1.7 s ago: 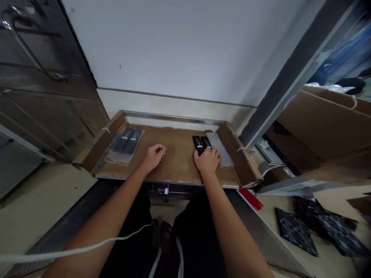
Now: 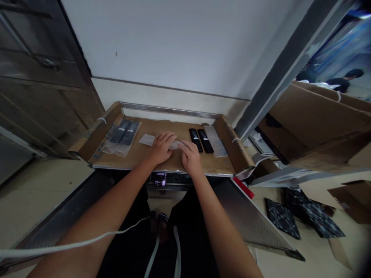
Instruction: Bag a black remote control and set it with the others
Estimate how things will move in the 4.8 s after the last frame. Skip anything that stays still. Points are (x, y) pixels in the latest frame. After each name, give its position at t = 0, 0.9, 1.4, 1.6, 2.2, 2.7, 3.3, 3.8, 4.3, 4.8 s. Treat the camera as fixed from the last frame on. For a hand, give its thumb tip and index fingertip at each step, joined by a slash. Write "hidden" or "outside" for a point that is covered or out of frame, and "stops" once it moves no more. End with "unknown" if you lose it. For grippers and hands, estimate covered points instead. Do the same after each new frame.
left hand: (171, 148)/(177, 136) (175, 148)/(180, 138) (173, 146)/(175, 141) (172, 146)/(174, 140) (155, 140)/(160, 136) (158, 148)/(164, 128) (188, 150)/(188, 149) (184, 151)/(183, 148) (180, 148)/(179, 146) (178, 145)/(177, 143)
right hand: (184, 151)/(176, 145) (185, 144)/(182, 145) (184, 144)/(182, 150) (182, 145)/(180, 147) (187, 145)/(187, 140) (184, 147)/(184, 141) (191, 144)/(187, 145) (193, 148)/(202, 147) (206, 144)/(206, 147) (211, 145)/(213, 149)

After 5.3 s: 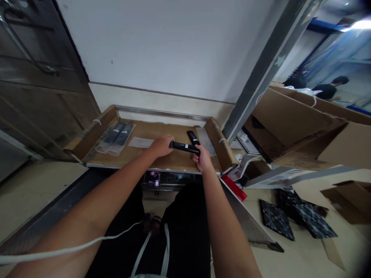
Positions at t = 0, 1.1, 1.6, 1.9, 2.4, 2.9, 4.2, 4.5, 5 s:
translucent plastic sleeve: (151, 144) (154, 145) (171, 140) (171, 141) (175, 146) (175, 149) (176, 153) stops
black remote control: (184, 147) (183, 148) (177, 144) (175, 144) (175, 146) (175, 147) (175, 149) stops
left hand: (172, 148)/(174, 144) (175, 143)/(173, 146) (184, 143)/(185, 144) (184, 144)/(184, 147) (189, 154)/(190, 156) (162, 146)/(165, 142) (166, 146)/(172, 142) stops
right hand: (196, 145)/(199, 149) (193, 145)/(195, 150) (190, 148)/(187, 148) (185, 150)/(186, 147) (187, 156)/(183, 152) (188, 160)/(186, 159) (185, 169)/(183, 161) stops

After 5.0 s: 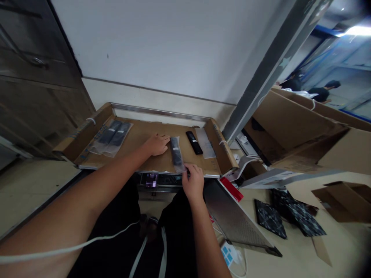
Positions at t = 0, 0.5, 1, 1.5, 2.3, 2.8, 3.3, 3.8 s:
translucent plastic sleeve: (177, 154) (178, 155) (178, 154) (178, 151) (168, 146) (161, 144) (159, 144) (136, 137)
black remote control: (176, 151) (178, 152) (178, 151) (177, 148) (168, 142) (162, 140) (160, 141) (137, 134)
left hand: (166, 147)/(171, 143) (171, 145)/(172, 147) (167, 146)/(172, 141) (166, 146)/(171, 141) (159, 138)/(160, 142) (156, 140)/(158, 143) (158, 138)/(157, 144) (142, 135)/(136, 133)
right hand: (187, 171)/(183, 166) (188, 173)/(185, 168) (187, 162)/(189, 157) (176, 159)/(183, 152) (165, 148)/(165, 149) (155, 146)/(157, 144) (156, 145)/(157, 145) (158, 141)/(158, 143)

